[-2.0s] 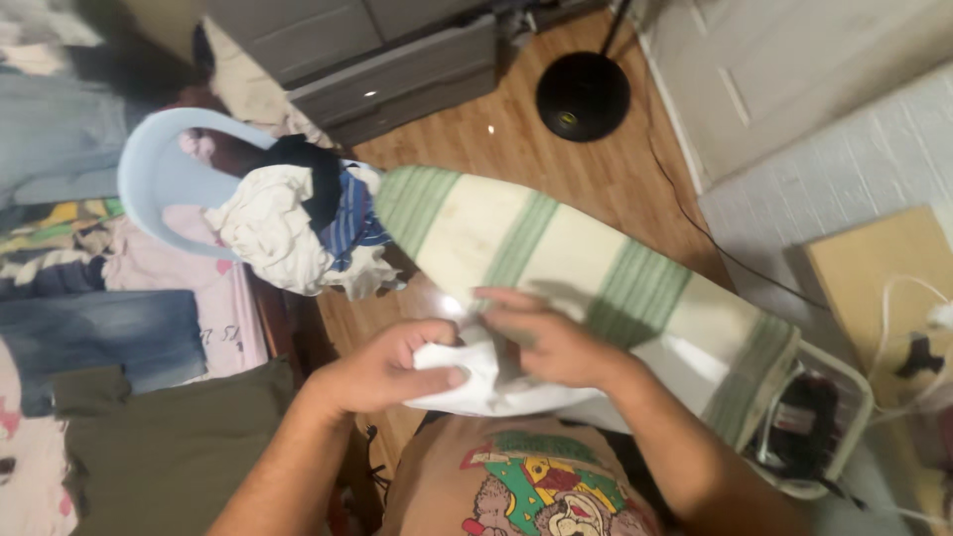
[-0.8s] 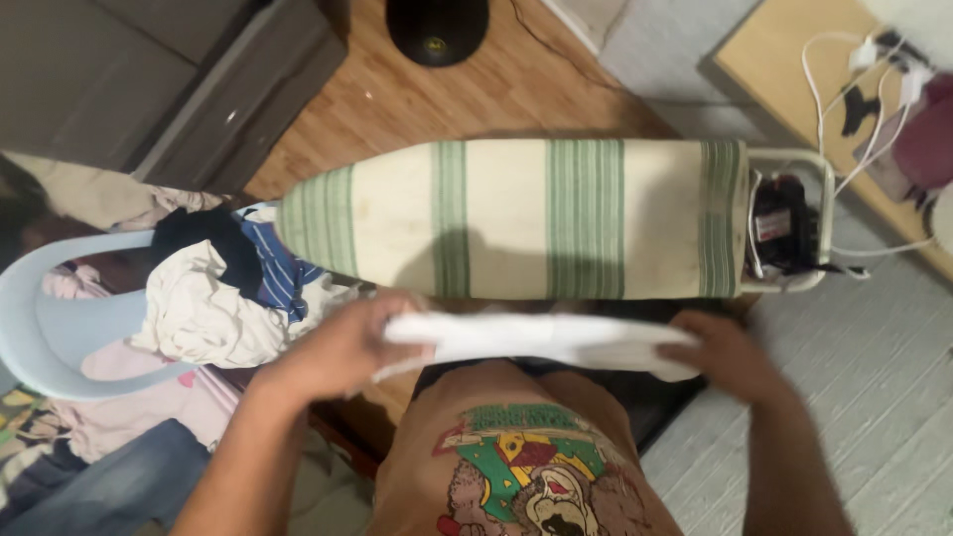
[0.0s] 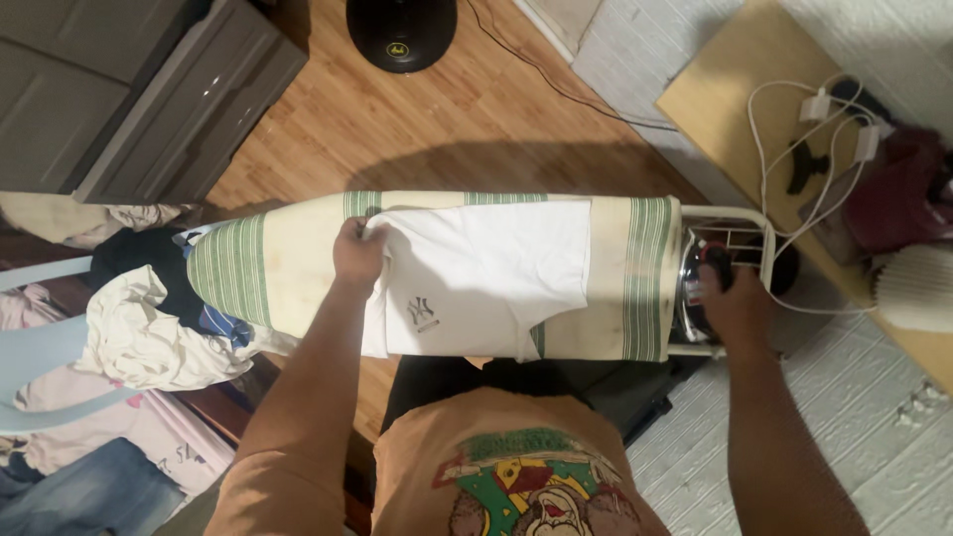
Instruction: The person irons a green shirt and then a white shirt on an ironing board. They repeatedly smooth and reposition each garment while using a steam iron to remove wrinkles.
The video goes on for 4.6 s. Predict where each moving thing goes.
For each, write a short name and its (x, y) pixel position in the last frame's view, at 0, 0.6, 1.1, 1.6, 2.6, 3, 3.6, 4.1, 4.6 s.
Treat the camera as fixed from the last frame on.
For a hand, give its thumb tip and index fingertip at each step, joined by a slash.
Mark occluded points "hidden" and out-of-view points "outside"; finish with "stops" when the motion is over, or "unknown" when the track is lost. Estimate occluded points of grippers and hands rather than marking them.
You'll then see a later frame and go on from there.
black and red steam iron: (707, 290) (586, 297) (567, 260) (538, 293) (552, 276) (567, 248) (512, 243) (581, 235) (496, 218)
left hand: (386, 224)/(376, 222) (383, 230)/(380, 229) (385, 231)/(383, 231) (431, 226)/(419, 203) (525, 201)/(514, 195) (443, 222)/(431, 223) (441, 219)/(432, 219) (412, 238)/(399, 240) (387, 247)/(386, 249)
right hand: (702, 268)/(727, 274) (577, 279)/(594, 289) (557, 232)/(578, 248) (526, 297)/(547, 298) (540, 262)/(560, 268) (559, 223)/(578, 238) (491, 240)/(521, 238) (574, 203)/(588, 223) (472, 201)/(493, 202)

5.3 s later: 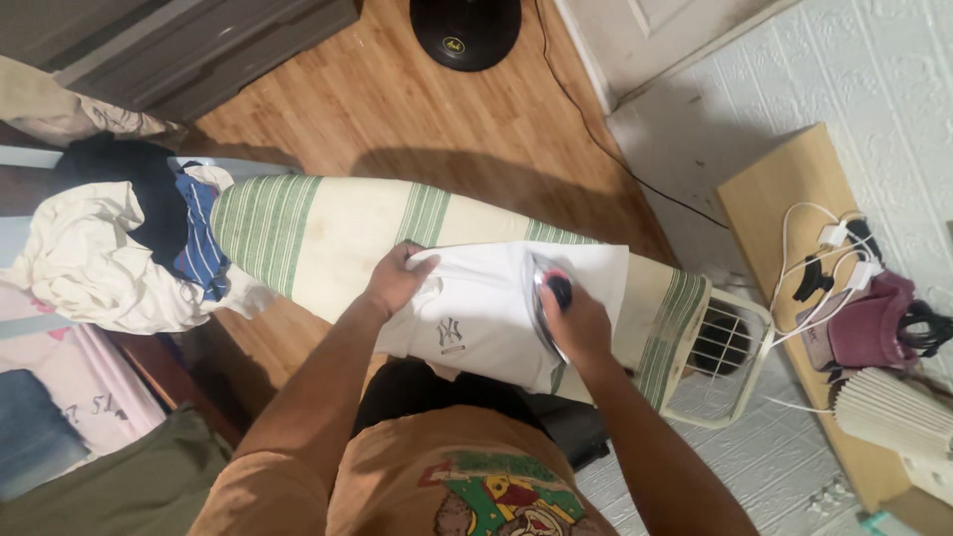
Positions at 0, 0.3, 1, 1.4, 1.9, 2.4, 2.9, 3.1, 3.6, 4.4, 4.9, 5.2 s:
white T-shirt with logo: (494, 310) (492, 307) (493, 311) (500, 315) (501, 305) (497, 315) (479, 333) (474, 334) (480, 342) (484, 318) stops
black and red steam iron: (554, 301) (614, 300) (524, 310) (561, 362) (575, 303) (508, 303) (226, 316) (258, 317) (256, 307) (543, 383) (445, 349) (460, 350)
left hand: (431, 258)/(423, 259) (426, 256)/(423, 260) (426, 252)/(422, 261) (428, 251)/(417, 258) (420, 254)/(411, 253) (413, 255)/(405, 254) (397, 283)/(378, 283) (386, 292)/(376, 290) (380, 284)/(378, 293) (386, 261)/(383, 256) (392, 259)/(385, 253) (402, 267)/(394, 264)
right hand: (545, 291)/(559, 290) (582, 264)/(595, 276) (535, 252)/(543, 262) (564, 328)/(576, 323) (576, 265)/(593, 273) (547, 289)/(565, 285) (414, 292)/(436, 275) (442, 301)/(461, 283) (414, 299)/(442, 283) (542, 346)/(554, 342) (469, 295)/(496, 289) (501, 310)/(525, 300)

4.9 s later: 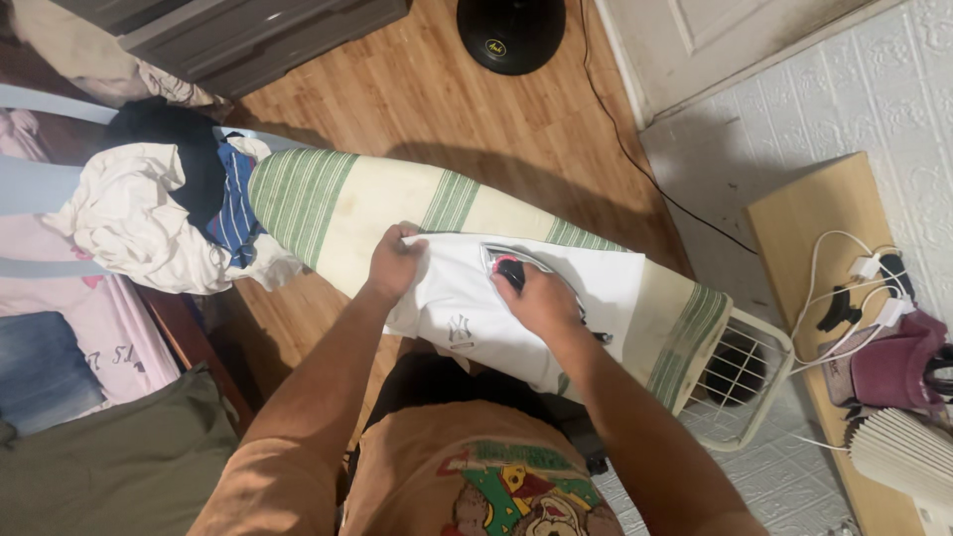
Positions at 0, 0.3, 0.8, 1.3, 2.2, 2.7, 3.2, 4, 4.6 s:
white T-shirt with logo: (503, 316) (504, 310) (518, 299) (529, 292) (483, 323) (336, 321) outside (542, 107) (517, 259)
black and red steam iron: (524, 283) (554, 304) (486, 272) (644, 315) (730, 407) (780, 373) stops
left hand: (424, 242)/(416, 236) (433, 250)/(424, 247) (424, 251)/(417, 253) (472, 253)/(457, 223) (419, 301)/(423, 305) (208, 344)/(247, 331) outside (242, 191)/(242, 185) (398, 268)/(374, 260)
right hand: (499, 281)/(525, 280) (530, 300)/(553, 294) (457, 277)/(486, 269) (638, 291)/(645, 303) (734, 368)/(747, 370) (428, 357)/(437, 324) (335, 275)/(339, 259) (745, 179)/(768, 155) (627, 377)/(634, 365)

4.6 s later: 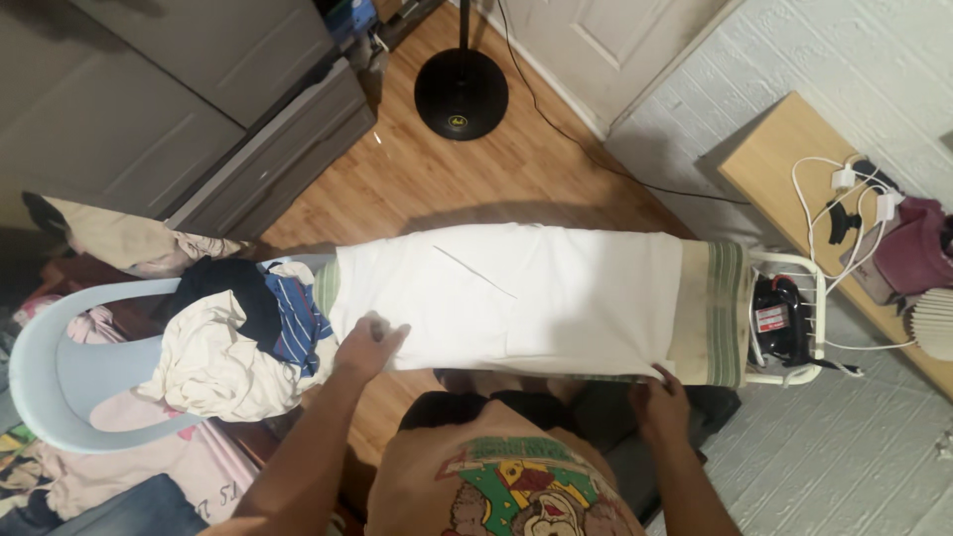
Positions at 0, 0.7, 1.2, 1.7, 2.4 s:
white T-shirt with logo: (506, 298) (509, 221) (513, 313) (528, 298) (518, 298)
left hand: (401, 338)/(381, 338) (308, 234)/(315, 220) (359, 356)/(366, 352) (374, 310)/(363, 314) (406, 351)/(394, 359)
right hand: (649, 378)/(653, 364) (717, 243)/(738, 221) (680, 376)/(683, 364) (703, 323)/(687, 319) (694, 355)/(697, 353)

